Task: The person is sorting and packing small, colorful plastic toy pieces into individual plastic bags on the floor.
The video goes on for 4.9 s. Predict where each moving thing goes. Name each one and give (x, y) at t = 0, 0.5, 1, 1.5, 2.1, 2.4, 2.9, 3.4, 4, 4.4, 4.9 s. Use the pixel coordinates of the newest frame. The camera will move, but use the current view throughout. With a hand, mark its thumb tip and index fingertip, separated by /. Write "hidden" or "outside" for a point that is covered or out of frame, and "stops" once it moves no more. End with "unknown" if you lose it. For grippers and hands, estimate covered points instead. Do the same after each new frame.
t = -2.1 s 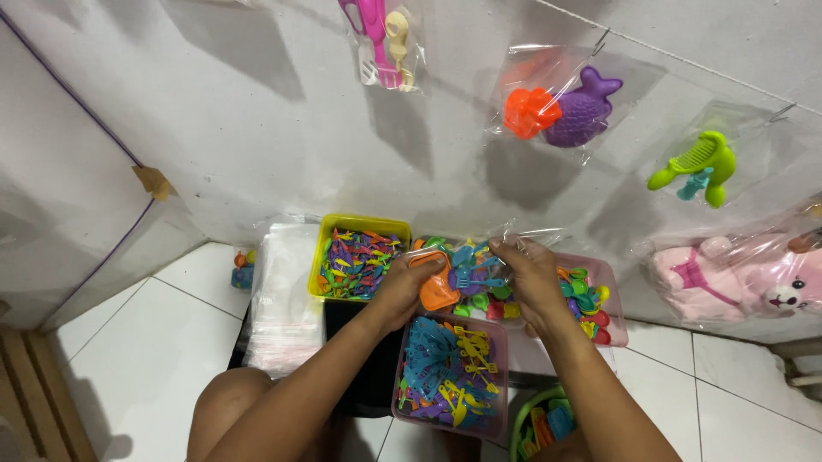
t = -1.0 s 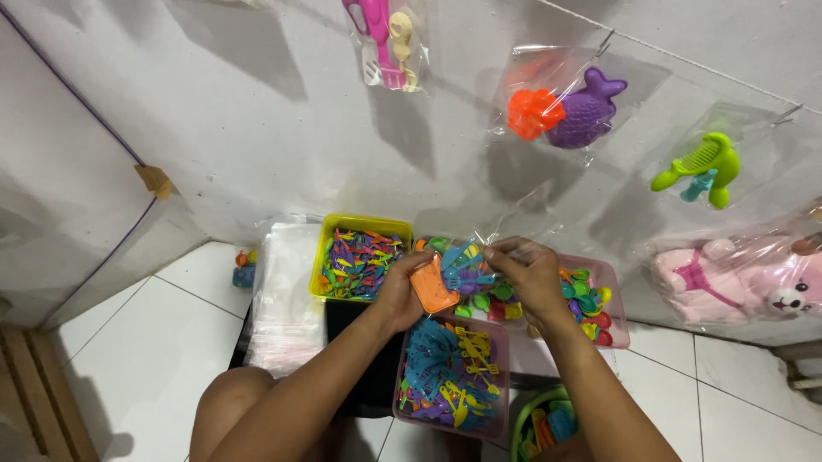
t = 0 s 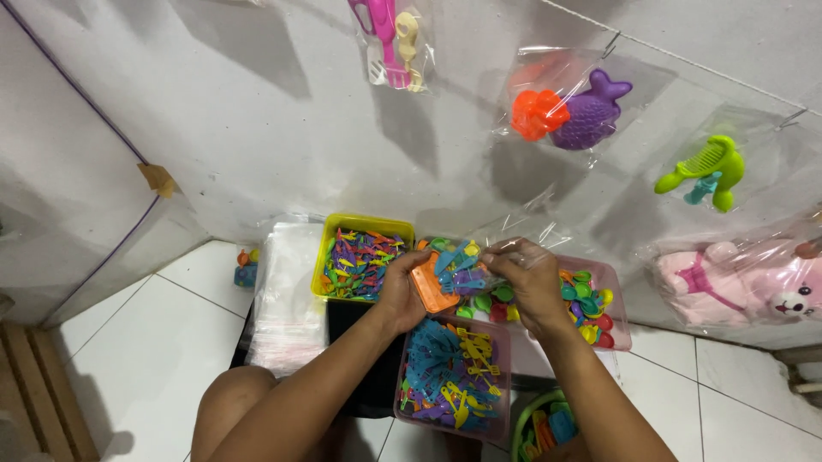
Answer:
clear plastic bag of colorful toy kitchen pieces: (461, 268) (460, 271) (459, 269) (455, 266) (460, 266) (474, 269) (474, 262) (478, 268) (473, 272) stops
left hand: (429, 243)/(432, 262) (429, 245)/(435, 259) (424, 246)/(439, 249) (420, 244)/(434, 246) (428, 249)/(442, 251) (453, 258)/(455, 263) (460, 266)/(455, 264) (450, 256)/(461, 258) (466, 292)/(464, 273) (466, 286)/(469, 273) (456, 274)/(463, 272)
right hand: (482, 258)/(488, 250) (475, 267)/(487, 260) (482, 255)/(485, 248) (464, 272)/(476, 258) (476, 259)/(490, 244) (498, 246)/(498, 238) (488, 279)/(496, 233) (498, 271)/(505, 249) (484, 289)/(489, 254) (489, 299)/(495, 272) (484, 293)/(484, 258)

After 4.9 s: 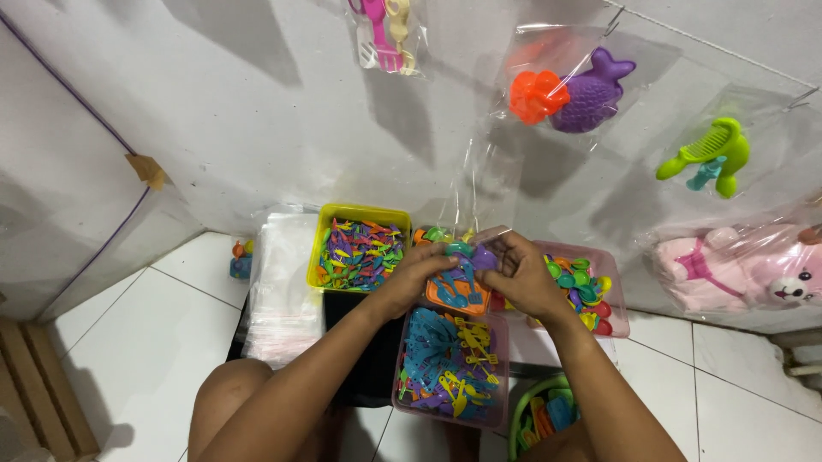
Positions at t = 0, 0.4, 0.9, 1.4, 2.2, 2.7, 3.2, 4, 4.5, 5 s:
clear plastic bag of colorful toy kitchen pieces: (465, 262) (466, 260) (468, 256) (469, 255) (469, 253) (470, 254) (466, 252) (467, 253) (473, 251) (462, 280)
left hand: (451, 262)/(459, 259) (460, 260)/(465, 259) (463, 254)/(459, 239) (467, 276)/(464, 236) (462, 281)/(465, 236) (453, 268)/(457, 231) (464, 264)/(458, 227) (458, 247)/(460, 234) (441, 238)/(421, 215) (460, 272)/(463, 256)
right hand: (480, 281)/(480, 246) (472, 278)/(473, 246) (471, 277)/(477, 235) (479, 270)/(483, 231) (476, 276)/(485, 226) (475, 275)/(486, 219) (471, 257)/(481, 233) (482, 244)/(478, 242) (491, 235)/(490, 234) (456, 260)/(458, 244)

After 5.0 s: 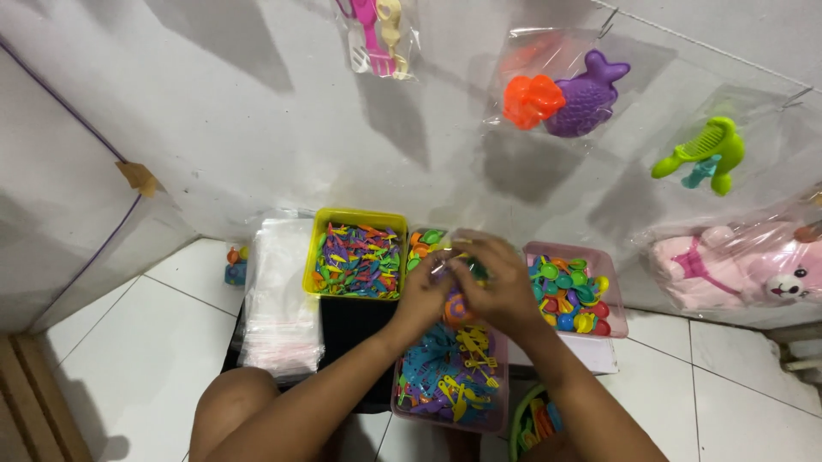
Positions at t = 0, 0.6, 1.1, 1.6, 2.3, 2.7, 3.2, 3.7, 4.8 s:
clear plastic bag of colorful toy kitchen pieces: (457, 282) (456, 267) (451, 266) (450, 263) (447, 262) (446, 256) (449, 256) (451, 256) (456, 245)
left hand: (455, 273)/(457, 258) (440, 239)/(446, 245) (425, 237)/(426, 244) (423, 234)/(415, 223) (420, 240)/(429, 228) (422, 237)/(430, 225) (429, 249)/(432, 231) (426, 243)/(426, 238) (451, 261)/(440, 232)
right hand: (450, 262)/(453, 246) (481, 246)/(488, 247) (480, 252)/(493, 240) (481, 252)/(478, 240) (480, 253)/(474, 242) (472, 259)/(476, 238) (475, 256)/(477, 242) (477, 249)/(477, 245) (478, 259)/(490, 216)

